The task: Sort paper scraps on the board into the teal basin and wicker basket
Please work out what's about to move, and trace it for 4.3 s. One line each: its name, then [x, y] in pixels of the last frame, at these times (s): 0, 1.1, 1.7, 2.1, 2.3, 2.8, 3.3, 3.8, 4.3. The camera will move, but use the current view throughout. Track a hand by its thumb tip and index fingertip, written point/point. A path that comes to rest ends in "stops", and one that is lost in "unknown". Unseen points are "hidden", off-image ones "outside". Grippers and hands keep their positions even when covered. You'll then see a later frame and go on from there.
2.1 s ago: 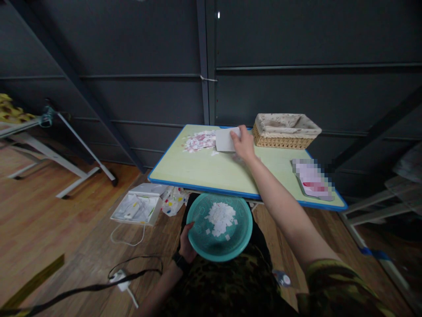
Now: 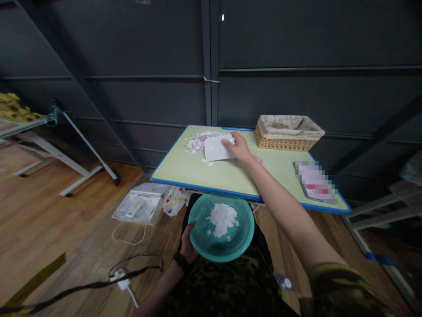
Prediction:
white card: [217, 148] [229, 145] [224, 147] [216, 147] [213, 151] [212, 155] [215, 169] [214, 161] [226, 140]
teal basin: [222, 227] [222, 227] [222, 227] [222, 227] [221, 227] [211, 220] [209, 219] [210, 220] [216, 225]
white paper scrap: [210, 164] [210, 164] [210, 164] [210, 164] [210, 165] [212, 172] [214, 183] hidden hidden
white paper scrap: [204, 160] [205, 161] [205, 161] [201, 162] [201, 165] [200, 172] [200, 185] hidden hidden
left hand: [197, 224]/[202, 223] [197, 224]/[204, 218] [197, 224]/[204, 219] [197, 224]/[202, 221] [197, 223]/[202, 223] [185, 215]/[189, 209] [182, 212]/[187, 207] [182, 212]/[187, 205] [189, 217]/[192, 213]
right hand: [224, 140]/[227, 140] [234, 135]/[237, 136] [230, 139]/[233, 139] [221, 143]/[227, 143] [218, 148]/[224, 146] [219, 152]/[225, 149] [220, 165]/[226, 158] [220, 156]/[225, 153] [232, 133]/[235, 132]

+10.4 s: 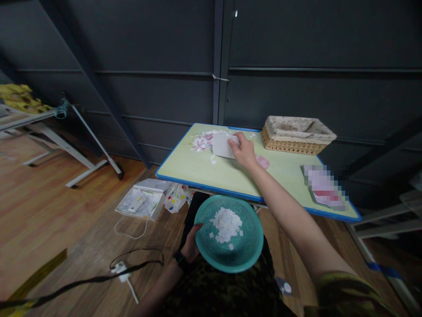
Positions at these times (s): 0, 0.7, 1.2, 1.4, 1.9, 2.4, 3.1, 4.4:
white card: [224, 146] [226, 146] [228, 148] [231, 150] [230, 145] [230, 146] [231, 153] [226, 153]

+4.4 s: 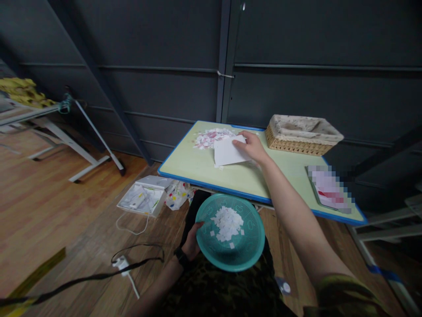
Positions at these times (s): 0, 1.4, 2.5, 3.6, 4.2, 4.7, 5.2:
white card: [229, 151] [234, 147] [235, 151] [224, 162] [232, 136] [215, 157] [241, 157]
teal basin: [230, 232] [230, 232] [229, 232] [217, 223] [218, 224] [227, 236] [228, 233]
white paper scrap: [216, 166] [220, 167] [219, 169] [213, 182] hidden hidden hidden
left hand: [203, 223]/[211, 220] [203, 223]/[211, 222] [203, 223]/[211, 220] [189, 209]/[194, 206] [189, 209]/[193, 207] [201, 221]/[204, 222] [203, 222]/[209, 218]
right hand: [234, 142]/[235, 141] [239, 138]/[241, 137] [238, 141]/[241, 141] [233, 161]/[241, 155] [242, 136]/[247, 134] [220, 157]/[230, 155] [245, 159]/[251, 163]

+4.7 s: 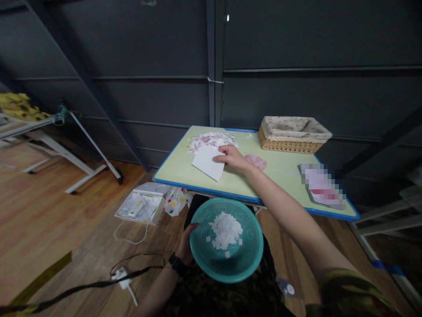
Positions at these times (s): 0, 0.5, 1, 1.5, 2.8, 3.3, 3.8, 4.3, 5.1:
white card: [209, 161] [235, 160] [242, 150] [239, 152] [234, 159] [231, 151] [234, 150] [235, 150] [230, 155]
right hand: [214, 160]/[224, 158] [239, 161]/[246, 165] [246, 147]/[252, 147] [242, 150]/[249, 149] [238, 156]/[243, 156] [239, 147]/[238, 143] [241, 146]/[239, 143] [242, 145]/[241, 141] [235, 150]/[234, 147]

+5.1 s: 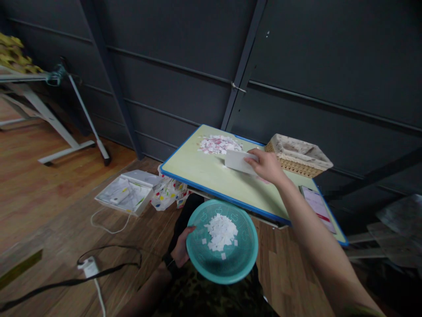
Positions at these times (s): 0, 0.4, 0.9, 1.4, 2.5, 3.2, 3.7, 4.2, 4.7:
white card: [240, 162] [235, 170] [237, 186] [198, 171] [241, 154] [244, 158] [236, 168] [232, 171] [245, 148]
teal basin: [222, 241] [214, 231] [209, 225] [219, 245] [218, 240] [216, 236] [210, 222] [213, 225] [218, 234]
left hand: [197, 228]/[202, 228] [189, 219]/[193, 217] [180, 212]/[184, 211] [194, 222]/[196, 226] [193, 228]/[199, 223] [193, 224]/[198, 220] [186, 209]/[190, 204] [188, 208]/[192, 204] [194, 219]/[196, 218]
right hand: [247, 159]/[245, 156] [243, 167]/[242, 166] [249, 184]/[248, 183] [204, 186]/[197, 177] [250, 151]/[249, 146] [253, 153]/[250, 149] [243, 161]/[239, 159] [236, 165]/[232, 161] [255, 149]/[254, 145]

